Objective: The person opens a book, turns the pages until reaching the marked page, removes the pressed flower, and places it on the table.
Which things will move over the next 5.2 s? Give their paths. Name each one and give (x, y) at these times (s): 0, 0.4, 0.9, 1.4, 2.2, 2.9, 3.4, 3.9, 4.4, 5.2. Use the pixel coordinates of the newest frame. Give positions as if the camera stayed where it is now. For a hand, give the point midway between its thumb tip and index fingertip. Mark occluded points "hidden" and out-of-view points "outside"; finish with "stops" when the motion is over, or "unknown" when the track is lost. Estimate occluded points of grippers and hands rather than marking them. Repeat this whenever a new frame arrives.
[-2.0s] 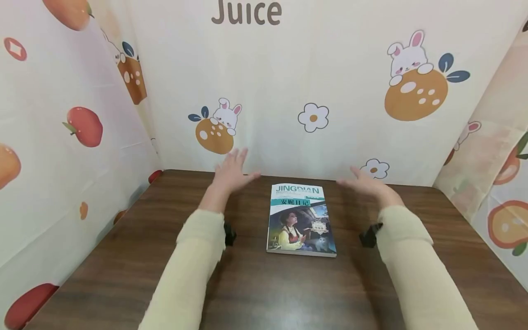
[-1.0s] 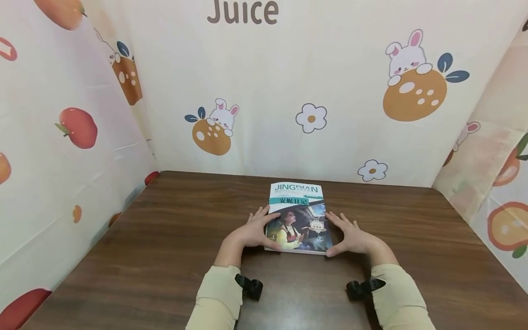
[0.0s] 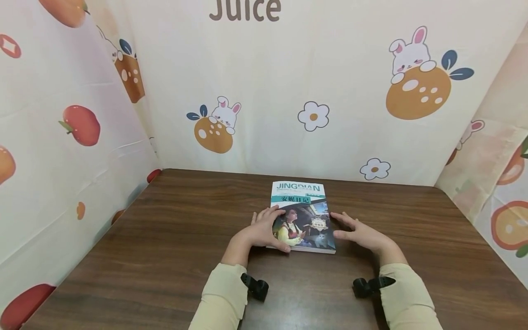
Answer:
paperback book with teal illustrated cover: (300, 216) (301, 215) (300, 212) (298, 212) (283, 211) (277, 212) stops
left hand: (288, 230) (288, 227) (284, 224) (276, 217) (241, 201) (226, 219) (224, 224) (225, 226) (224, 225) (229, 203)

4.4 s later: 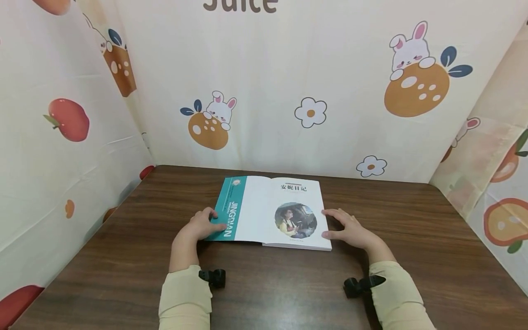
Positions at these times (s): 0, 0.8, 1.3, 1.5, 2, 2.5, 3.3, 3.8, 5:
left hand: (220, 224) (224, 201) (261, 204) (289, 216) (311, 229) (316, 226) (281, 188) (253, 183) (215, 203)
right hand: (324, 224) (324, 230) (323, 226) (323, 223) (323, 220) (324, 217) (327, 209) stops

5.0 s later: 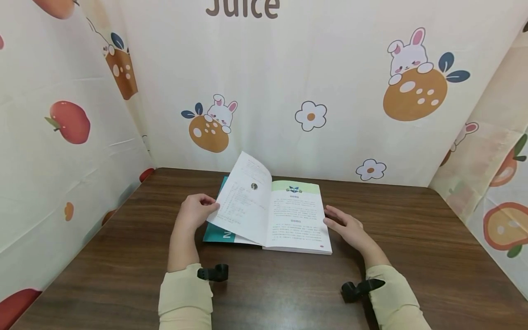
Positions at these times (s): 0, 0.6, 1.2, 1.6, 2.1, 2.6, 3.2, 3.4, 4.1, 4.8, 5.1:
left hand: (215, 205) (210, 217) (209, 222) (209, 225) (210, 228) (210, 225) (210, 220) (210, 218) (215, 214) (281, 220) (303, 234)

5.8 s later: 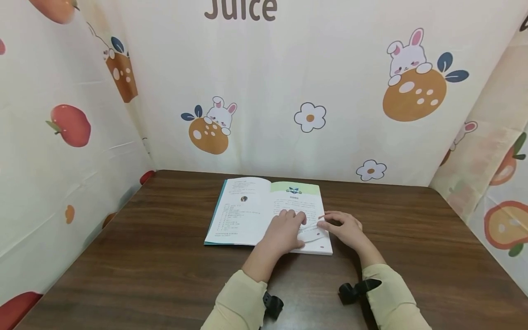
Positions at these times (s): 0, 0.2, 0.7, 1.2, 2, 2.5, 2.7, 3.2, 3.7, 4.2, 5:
left hand: (305, 236) (305, 235) (313, 220) (298, 205) (235, 196) (218, 203) (214, 209) (213, 221) (215, 227) (214, 228) (218, 221)
right hand: (322, 222) (324, 217) (337, 204) (337, 203) (333, 209) (333, 207) (332, 209) (331, 211) (330, 212) stops

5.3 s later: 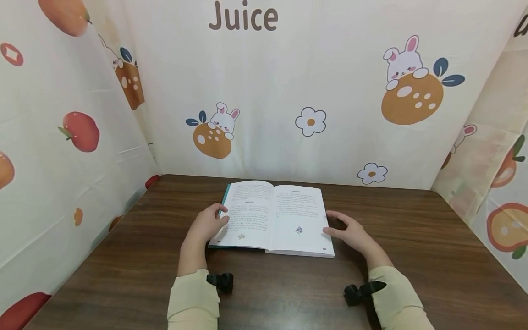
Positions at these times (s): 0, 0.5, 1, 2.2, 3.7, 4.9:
left hand: (226, 216) (234, 210) (250, 211) (313, 232) (250, 198) (220, 231)
right hand: (326, 222) (325, 238) (324, 237) (324, 223) (331, 218) (330, 219)

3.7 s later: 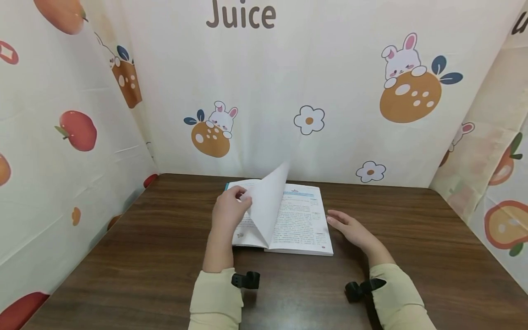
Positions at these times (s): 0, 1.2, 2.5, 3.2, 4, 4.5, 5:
left hand: (248, 196) (218, 230) (271, 229) (274, 227) (274, 224) (277, 219) (312, 226)
right hand: (329, 217) (329, 218) (327, 221) (324, 231) (324, 232) (323, 228) (323, 224)

